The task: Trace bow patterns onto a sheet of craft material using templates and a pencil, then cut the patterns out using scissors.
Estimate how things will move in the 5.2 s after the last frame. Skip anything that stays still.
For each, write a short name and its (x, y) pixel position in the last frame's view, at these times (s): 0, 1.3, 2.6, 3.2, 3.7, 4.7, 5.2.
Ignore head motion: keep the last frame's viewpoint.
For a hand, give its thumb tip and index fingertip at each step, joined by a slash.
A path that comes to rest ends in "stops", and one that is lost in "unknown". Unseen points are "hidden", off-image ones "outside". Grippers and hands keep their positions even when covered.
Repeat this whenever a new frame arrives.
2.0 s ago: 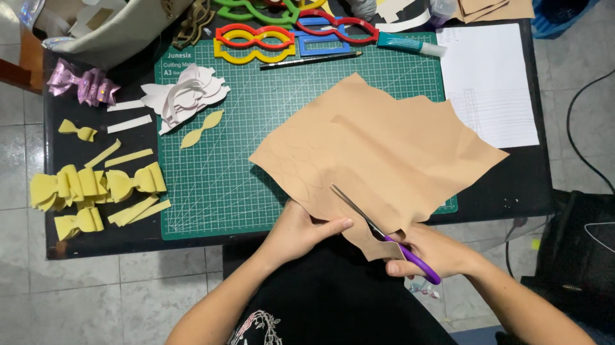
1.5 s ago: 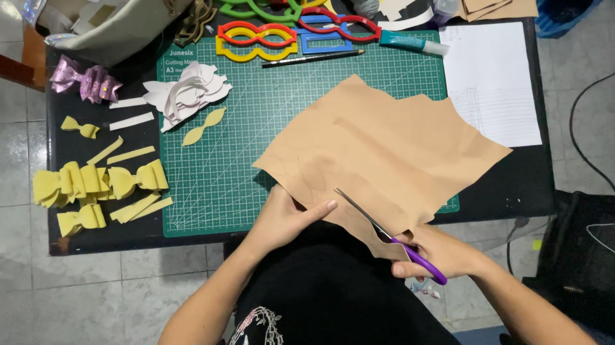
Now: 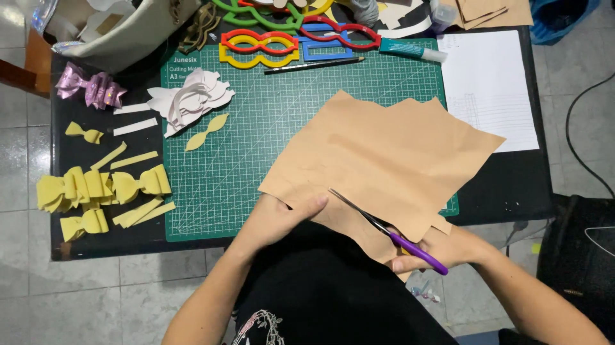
purple-handled scissors: (392, 236) (394, 232) (422, 241) (429, 235) (419, 240) stops
large tan craft sheet: (382, 168) (410, 169) (435, 173) (414, 148) (408, 147) (405, 147) (401, 149)
left hand: (334, 199)/(318, 172) (360, 199)/(360, 177) (377, 164)/(336, 164) (388, 181)/(373, 163) (379, 178)/(364, 168) (379, 190)/(366, 164) (369, 194)/(359, 155)
right hand: (387, 265)/(401, 253) (403, 273)/(390, 264) (438, 291)/(420, 292) (435, 280)/(406, 280) (407, 268)/(396, 285) (411, 268)/(400, 280) (421, 272)/(421, 264)

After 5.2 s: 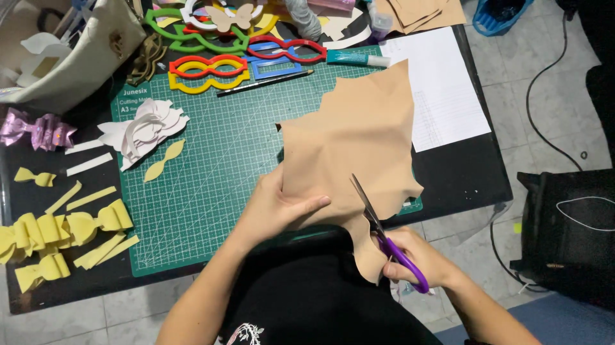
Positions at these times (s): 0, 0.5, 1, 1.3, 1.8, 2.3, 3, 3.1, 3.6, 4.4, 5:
purple-handled scissors: (384, 239) (379, 231) (374, 222) (370, 219) (364, 210) (362, 210) (346, 209) (347, 209) (330, 208) (317, 209) (301, 208)
large tan craft sheet: (353, 153) (347, 152) (340, 151) (339, 152) (337, 144) (335, 149) (333, 148) (336, 149) (332, 145) stops
left hand: (327, 200)/(316, 162) (319, 205)/(308, 172) (304, 204)/(298, 163) (301, 202)/(295, 155) (290, 211)/(285, 153) (286, 213)/(283, 167) (283, 219)/(282, 165) (276, 211)/(270, 157) (271, 211)/(261, 153) (273, 217)/(267, 155) (271, 219)/(266, 153)
right hand: (384, 269)/(389, 262) (382, 271)/(392, 251) (375, 261)/(397, 240) (375, 258)/(396, 238) (369, 251)/(388, 223) (377, 249)/(390, 224) (360, 248)/(376, 222) (361, 249)/(376, 223) (344, 245)/(359, 218) (329, 252)/(350, 219) (315, 252)/(333, 218)

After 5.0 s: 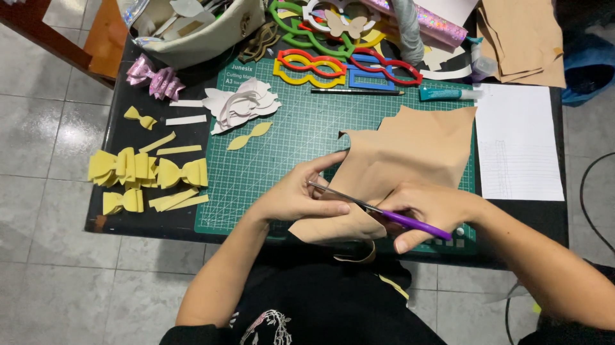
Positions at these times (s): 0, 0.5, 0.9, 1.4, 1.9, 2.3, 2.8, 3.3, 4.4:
purple-handled scissors: (381, 212) (373, 215) (352, 231) (406, 156) (416, 155) (416, 155) (416, 155) (416, 155) (515, 159)
large tan craft sheet: (406, 161) (406, 161) (398, 168) (385, 180) stops
small tan piece with traced patterns: (336, 228) (334, 232) (326, 257) (309, 274) (322, 268) (475, 213) (589, 6) (530, 18) (530, 18)
left hand: (346, 213)/(354, 153) (341, 217)/(350, 162) (339, 247)/(352, 197) (304, 279)/(307, 231) (324, 262)/(318, 236) (298, 245)/(291, 215) (292, 245)/(259, 280) (302, 248)/(274, 272) (302, 310)/(283, 299)
right hand: (389, 255)/(405, 230) (385, 257)/(402, 233) (368, 274)/(382, 247) (435, 190)/(420, 154) (336, 279)/(324, 265) (496, 242)/(487, 213) (605, 11)/outside (536, 69)/(542, 58) (514, 167)/(523, 157)

